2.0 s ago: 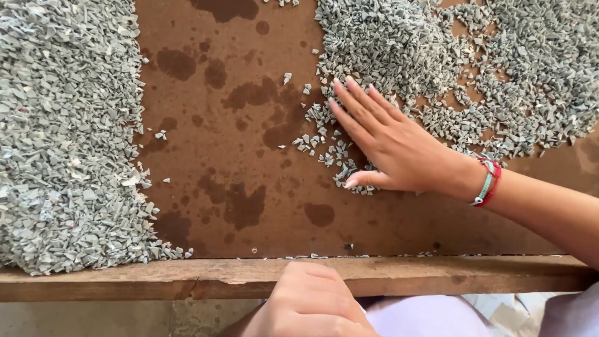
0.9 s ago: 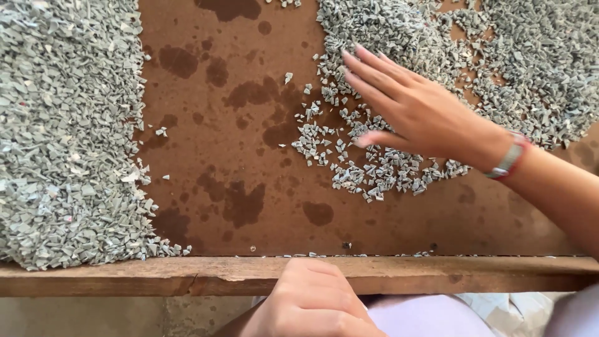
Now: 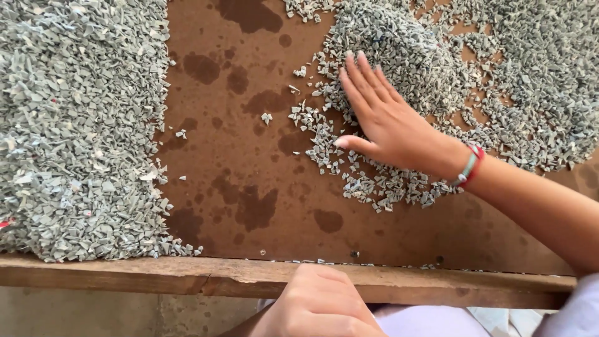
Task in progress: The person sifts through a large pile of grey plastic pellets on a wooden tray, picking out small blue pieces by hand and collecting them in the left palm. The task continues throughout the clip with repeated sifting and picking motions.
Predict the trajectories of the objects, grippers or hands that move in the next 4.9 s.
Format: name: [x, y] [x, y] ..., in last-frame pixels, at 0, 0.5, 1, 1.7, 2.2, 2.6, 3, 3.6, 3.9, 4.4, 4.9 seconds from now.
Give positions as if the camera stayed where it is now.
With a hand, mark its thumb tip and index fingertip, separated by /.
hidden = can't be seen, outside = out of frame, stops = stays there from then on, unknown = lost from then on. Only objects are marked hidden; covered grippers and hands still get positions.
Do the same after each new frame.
left hand: outside [353, 335]/[371, 335] [348, 336]/[360, 335] [350, 336]/[364, 333] outside/[363, 336] outside/[357, 335] outside [304, 264]/[340, 270] [288, 264]/[315, 263] [275, 279]/[301, 286] [273, 239]/[287, 189]
right hand: [333, 144]/[341, 70] [372, 238]/[337, 165] [301, 81]/[325, 17] [287, 84]/[306, 9] [244, 45]/outside outside [345, 25]/[346, 15] [353, 47]/[360, 51] [353, 81]/[357, 71] [359, 106]/[355, 92] [359, 97]/[367, 95]

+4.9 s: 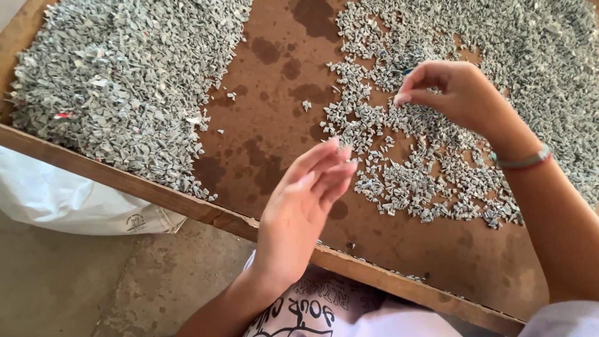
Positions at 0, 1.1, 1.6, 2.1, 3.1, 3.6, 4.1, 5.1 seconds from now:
small blue plastic piece: [397, 103] [330, 216] [328, 214] [327, 213] [331, 210] [327, 194] [326, 196] hidden
tiny dark blue plastic piece: hidden hidden hidden [389, 51] [390, 78] [353, 158] [345, 171] hidden
left hand: [312, 181]/[334, 145] [316, 165]/[349, 147] [315, 164]/[347, 147] [315, 165]/[345, 148] [325, 161]/[350, 140] [327, 156]/[350, 139] [326, 156]/[356, 139] [312, 159]/[321, 175]
right hand: [400, 104]/[407, 105] [394, 57]/[400, 51] [393, 57]/[398, 50] [391, 58]/[394, 50] [397, 84]/[401, 79] [362, 162]/[357, 153] [427, 104]/[427, 101] [414, 82]/[414, 67]

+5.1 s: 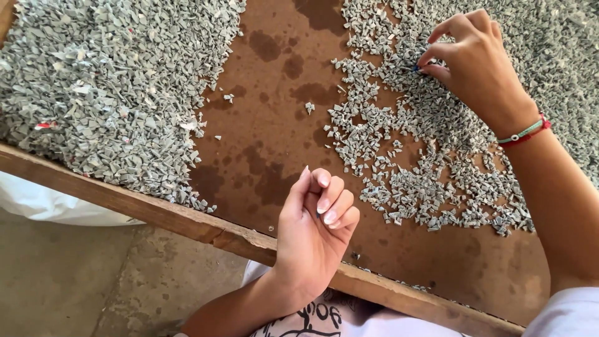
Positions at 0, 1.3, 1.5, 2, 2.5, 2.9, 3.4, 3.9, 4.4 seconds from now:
pile of grey plastic pellets: [432, 108] [432, 108] [432, 108] [432, 108] [440, 102] [454, 97] stops
small blue plastic piece: [416, 67] [355, 178] [348, 194] [338, 203] [329, 211] stops
left hand: [311, 171]/[321, 191] [330, 171]/[357, 150] [330, 171]/[359, 151] [311, 174]/[320, 197] [312, 179]/[333, 180] [313, 179]/[330, 184] [315, 180]/[331, 188] stops
right hand: [421, 79]/[422, 63] [370, 182]/[361, 172] [373, 178]/[363, 167] [479, 62]/[481, 61] [372, 93]/[403, 45] [346, 148]/[349, 83] [356, 113]/[362, 62] [364, 97]/[392, 41] [362, 127]/[389, 66]

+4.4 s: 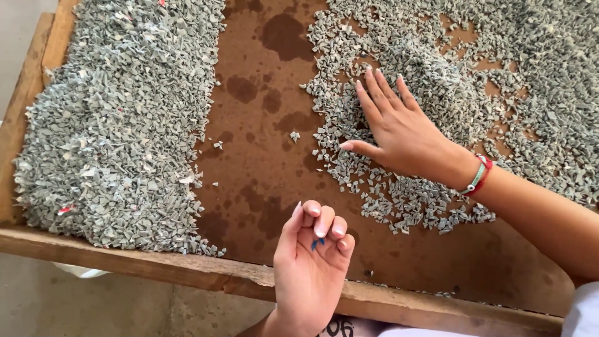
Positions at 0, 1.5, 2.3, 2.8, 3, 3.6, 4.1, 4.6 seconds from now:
small blue plastic piece: [322, 241] [323, 239] [320, 242] [319, 244] [320, 244] [320, 237] [320, 232] [312, 229]
left hand: [300, 209]/[314, 219] [303, 209]/[316, 213] [299, 210]/[311, 218] [297, 212]/[310, 218] [300, 212]/[313, 219] [302, 201]/[314, 212] [299, 202]/[326, 175] [286, 201]/[315, 171]
right hand: [341, 147]/[356, 82] [369, 68]/[377, 55] [366, 60]/[368, 45] [365, 56]/[370, 45] [366, 58]/[372, 46] [368, 57]/[369, 48] [357, 160]/[348, 144] [336, 145]/[343, 138]

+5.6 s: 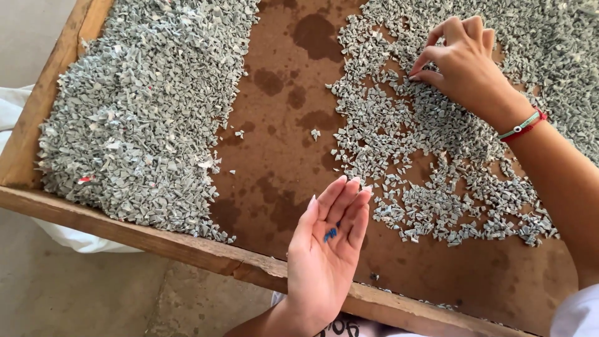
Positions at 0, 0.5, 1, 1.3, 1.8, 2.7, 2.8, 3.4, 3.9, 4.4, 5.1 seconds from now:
pile of grey plastic pellets: [440, 117] [440, 117] [440, 117] [437, 114] [437, 117] [447, 109] [447, 108] [450, 108] [443, 105] [438, 105] [446, 107]
left hand: [312, 203]/[344, 182] [324, 200]/[353, 178] [309, 199]/[337, 183] [306, 203]/[335, 191] [310, 208]/[339, 200] [307, 207]/[329, 207] [308, 209]/[329, 207] [306, 206]/[324, 204] [305, 203]/[320, 206] stops
right hand: [413, 86]/[417, 73] [367, 184]/[365, 184] [411, 134]/[395, 91] [358, 61]/[402, 22] [359, 52]/[415, 19] [355, 205]/[329, 170] [367, 217]/[370, 138] [369, 200]/[369, 121] [347, 173]/[349, 103] [381, 244]/[364, 160] [397, 225]/[380, 156]

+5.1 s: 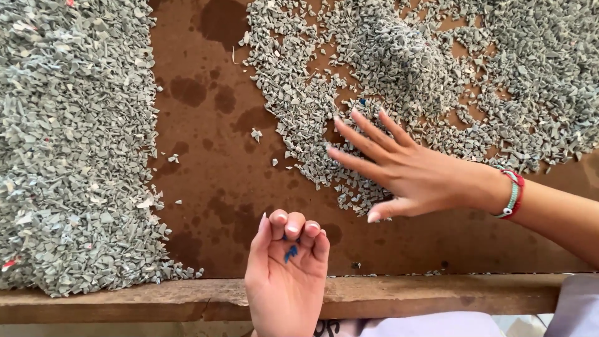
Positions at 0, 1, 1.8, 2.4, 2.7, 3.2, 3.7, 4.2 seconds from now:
pile of grey plastic pellets: [384, 80] [371, 85] [371, 85] [371, 85] [371, 85] [371, 85] [367, 84] [378, 83]
small blue plastic piece: [362, 101] [362, 106] [361, 111] [362, 142] [294, 241] [293, 238] [298, 244] [301, 248]
left hand: [265, 222]/[281, 227] [269, 228]/[285, 236] [257, 228]/[274, 233] [271, 216]/[299, 180] [277, 215]/[312, 186] [261, 213]/[287, 191] [269, 219]/[294, 202] [273, 221]/[297, 212]
right hand: [365, 222]/[329, 151] [371, 117]/[373, 99] [372, 105]/[365, 100] [368, 137]/[367, 136] [316, 252]/[294, 250] [394, 56]/[395, 47] [295, 134]/[290, 66] [280, 110]/[307, 41]

